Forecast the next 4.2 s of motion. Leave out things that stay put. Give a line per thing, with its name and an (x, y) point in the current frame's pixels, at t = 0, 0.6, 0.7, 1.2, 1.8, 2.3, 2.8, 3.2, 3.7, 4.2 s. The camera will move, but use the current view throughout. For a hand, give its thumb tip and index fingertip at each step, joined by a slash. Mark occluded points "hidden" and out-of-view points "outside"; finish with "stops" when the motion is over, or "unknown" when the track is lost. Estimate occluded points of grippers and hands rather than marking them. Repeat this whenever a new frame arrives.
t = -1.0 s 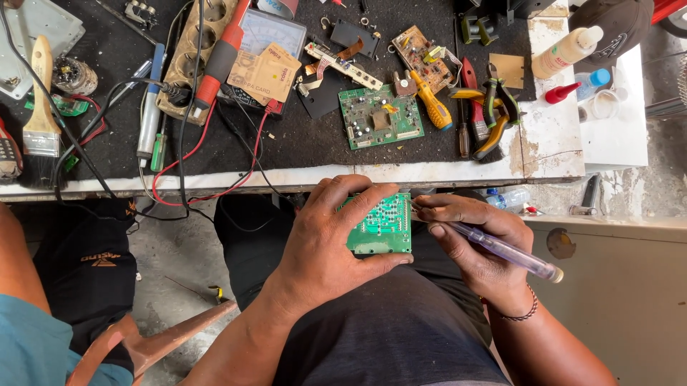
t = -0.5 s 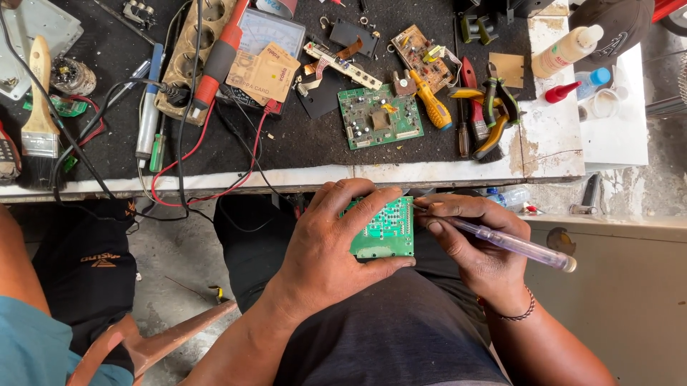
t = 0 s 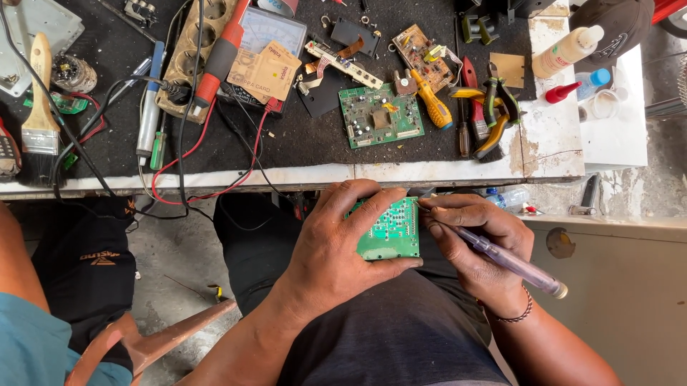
translucent purple pen-shaped tool: (499, 255) (504, 252) (505, 252) (508, 249) (512, 244) (512, 246) (512, 242) (514, 247) stops
right hand: (433, 226)/(435, 220) (438, 226)/(443, 221) (438, 225)/(443, 220) (434, 228)/(442, 227) (437, 225)/(446, 221) (436, 235)/(445, 235) (441, 224)/(450, 218) (438, 228)/(449, 223) stops

